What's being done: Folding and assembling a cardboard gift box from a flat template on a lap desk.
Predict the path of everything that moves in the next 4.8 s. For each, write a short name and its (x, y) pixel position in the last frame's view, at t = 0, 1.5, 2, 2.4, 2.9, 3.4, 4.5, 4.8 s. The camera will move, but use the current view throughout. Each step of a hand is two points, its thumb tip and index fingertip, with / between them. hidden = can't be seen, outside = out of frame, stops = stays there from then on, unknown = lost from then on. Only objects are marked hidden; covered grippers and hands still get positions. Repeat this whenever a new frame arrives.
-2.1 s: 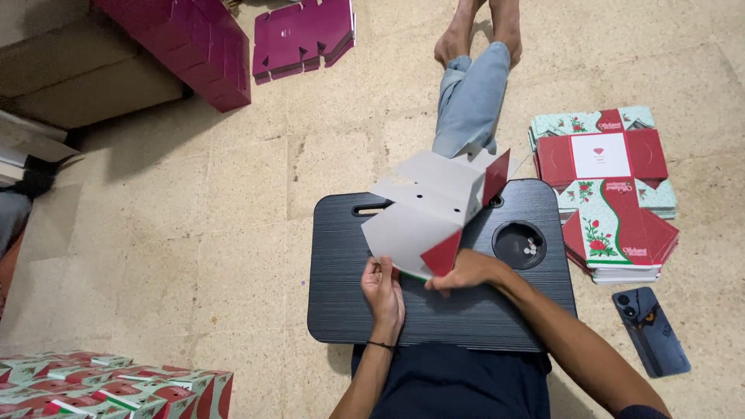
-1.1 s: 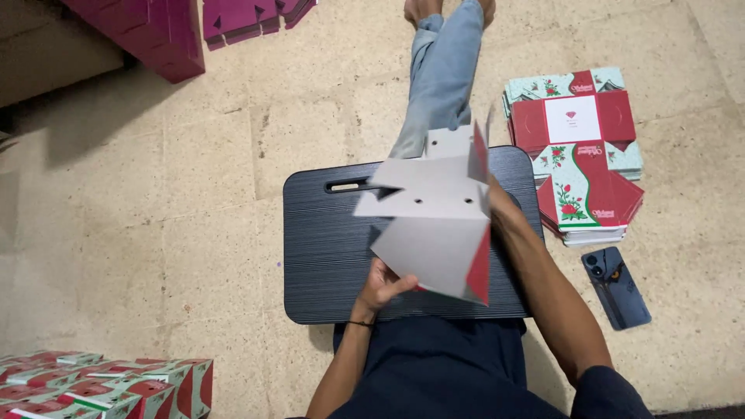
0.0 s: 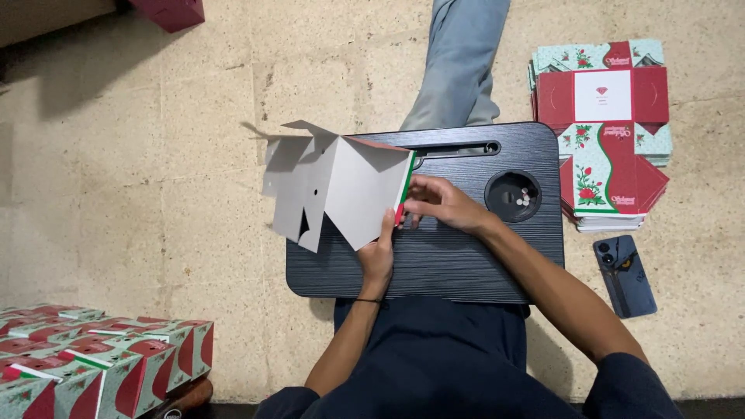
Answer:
red and mint floral cardboard gift box: (332, 189) (327, 231) (336, 223) (339, 219) (358, 203) (357, 210) (377, 199) (377, 189)
left hand: (393, 210)/(399, 218) (377, 214)/(398, 249) (373, 212)/(392, 236) (378, 210)/(393, 236) (366, 222)/(398, 231) (368, 204)/(393, 225) (392, 219)/(398, 237) (371, 207)/(389, 230)
right hand: (405, 204)/(391, 190) (398, 229)/(415, 233) (399, 230)/(402, 223) (394, 221)/(408, 226) (431, 183)/(443, 209) (414, 201)/(421, 214) (424, 182)/(444, 207) (418, 193)/(433, 211)

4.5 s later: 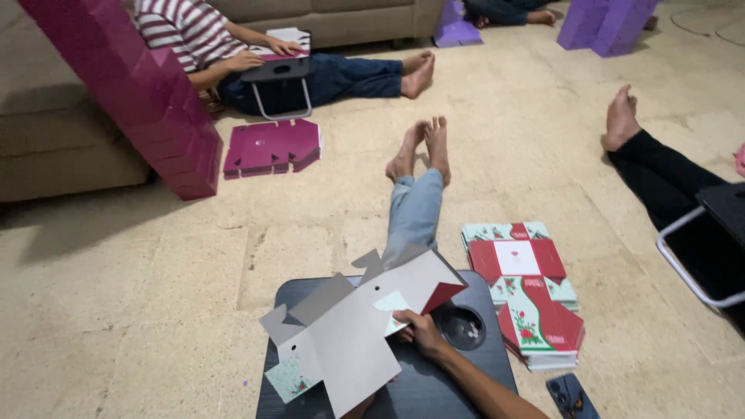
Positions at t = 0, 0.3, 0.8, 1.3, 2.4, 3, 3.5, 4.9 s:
red and mint floral cardboard gift box: (355, 329) (356, 320) (357, 321) (372, 312) (407, 303) (416, 301) (380, 298) (340, 299)
left hand: (369, 349)/(373, 370) (350, 337)/(366, 360) (347, 342)/(370, 368) (354, 343)/(372, 366) (367, 343)/(375, 354) (357, 342)/(380, 357) (360, 343)/(375, 347) (358, 342)/(366, 359)
right hand: (395, 313)/(413, 335) (390, 323)/(404, 340) (372, 337)/(390, 356) (376, 331)/(393, 354) (370, 347)/(370, 361) (369, 350)/(386, 369) (388, 349)/(383, 339) (376, 351)/(377, 346)

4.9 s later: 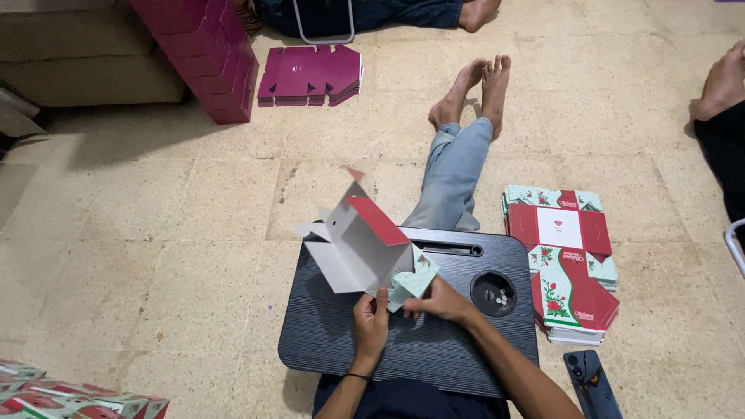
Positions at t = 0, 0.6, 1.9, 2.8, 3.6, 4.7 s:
red and mint floral cardboard gift box: (370, 247) (356, 251) (355, 269) (401, 256) (417, 254) (447, 259)
left hand: (383, 292)/(389, 308) (351, 293)/(379, 287) (383, 289)/(398, 306) (371, 291)/(382, 291) (366, 292)/(391, 305) (383, 292)/(390, 320)
right hand: (401, 303)/(402, 297) (409, 294)/(426, 306) (403, 280)/(412, 301) (432, 266)/(446, 284) (417, 278)/(425, 297) (398, 295)/(401, 303)

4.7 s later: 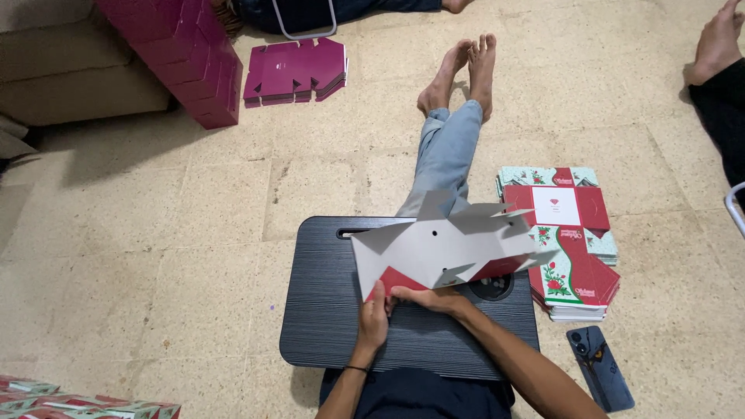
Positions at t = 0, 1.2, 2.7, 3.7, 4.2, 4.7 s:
red and mint floral cardboard gift box: (440, 248) (441, 255) (360, 239) (344, 264) (361, 264) (369, 271)
left hand: (378, 286)/(387, 312) (367, 280)/(378, 274) (390, 290)/(379, 276) (368, 279)/(379, 306) (383, 284)/(387, 294) (384, 278)/(393, 305)
right hand: (393, 287)/(397, 295) (388, 322)/(391, 315) (417, 268)/(430, 285) (396, 292)/(405, 293) (424, 268)/(436, 279) (384, 284)/(397, 303)

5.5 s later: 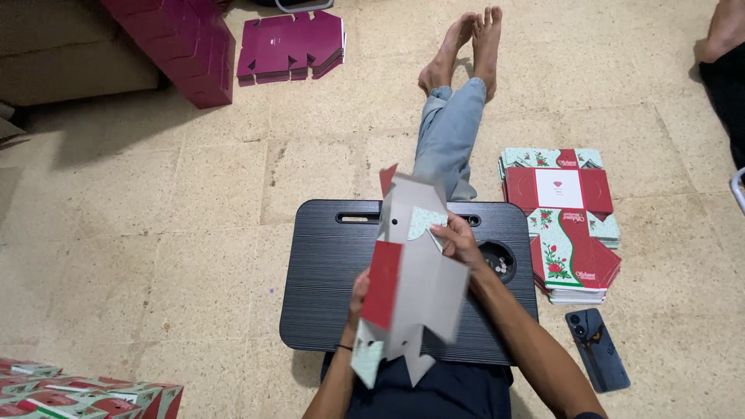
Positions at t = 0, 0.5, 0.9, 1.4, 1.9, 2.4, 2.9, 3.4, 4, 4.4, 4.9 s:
red and mint floral cardboard gift box: (410, 274) (362, 249) (344, 236) (349, 239) (367, 230) (358, 233) (359, 223) (344, 240) (342, 247) (337, 245) (347, 235)
left hand: (379, 271)/(386, 277) (340, 264)/(345, 272) (344, 256)/(335, 264) (344, 270)/(354, 288) (352, 267)/(341, 264) (354, 261)/(344, 250) (368, 258)/(343, 239) (360, 261)/(359, 259) (361, 263)/(362, 262) (365, 263)/(366, 265) (371, 267)/(363, 255)
right hand: (430, 226)/(427, 210) (443, 211)/(433, 218) (410, 263)/(407, 249) (422, 225)/(420, 226) (437, 257)/(437, 245) (435, 232)/(435, 233) (440, 225)/(441, 230) (419, 241)/(419, 238) (405, 247)/(403, 244) (405, 250)/(397, 251) (406, 242)/(404, 239)

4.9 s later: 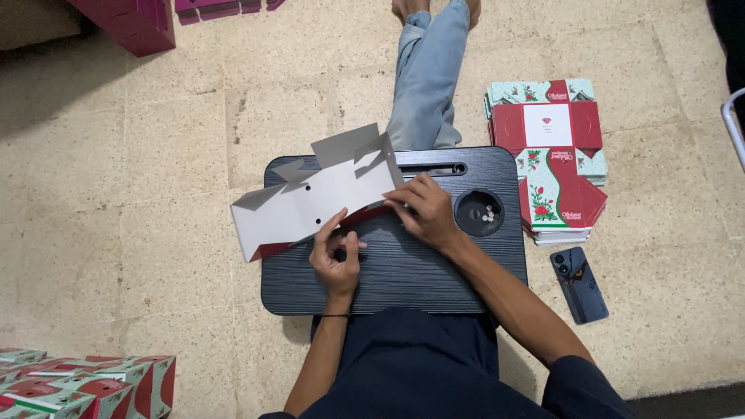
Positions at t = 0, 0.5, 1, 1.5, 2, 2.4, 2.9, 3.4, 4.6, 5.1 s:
red and mint floral cardboard gift box: (320, 198) (330, 180) (330, 195) (327, 193) (336, 183) (351, 170) (352, 162) (363, 162) (370, 166) (374, 168)
left hand: (351, 231)/(341, 218) (324, 226)/(288, 215) (328, 226)/(314, 227) (350, 225)/(336, 222) (381, 239)/(369, 234) (373, 236)/(355, 242) (362, 237)/(357, 211) (359, 225)/(360, 228) (354, 225)/(354, 230) (358, 228)/(359, 233)
right hand: (386, 200)/(384, 197) (398, 194)/(393, 194) (396, 198)/(393, 201) (382, 222)/(378, 228) (388, 216)/(388, 213) (425, 181)/(422, 176) (386, 227)/(369, 218) (388, 206)/(373, 200) (383, 210)/(373, 212) (380, 218)/(372, 223)

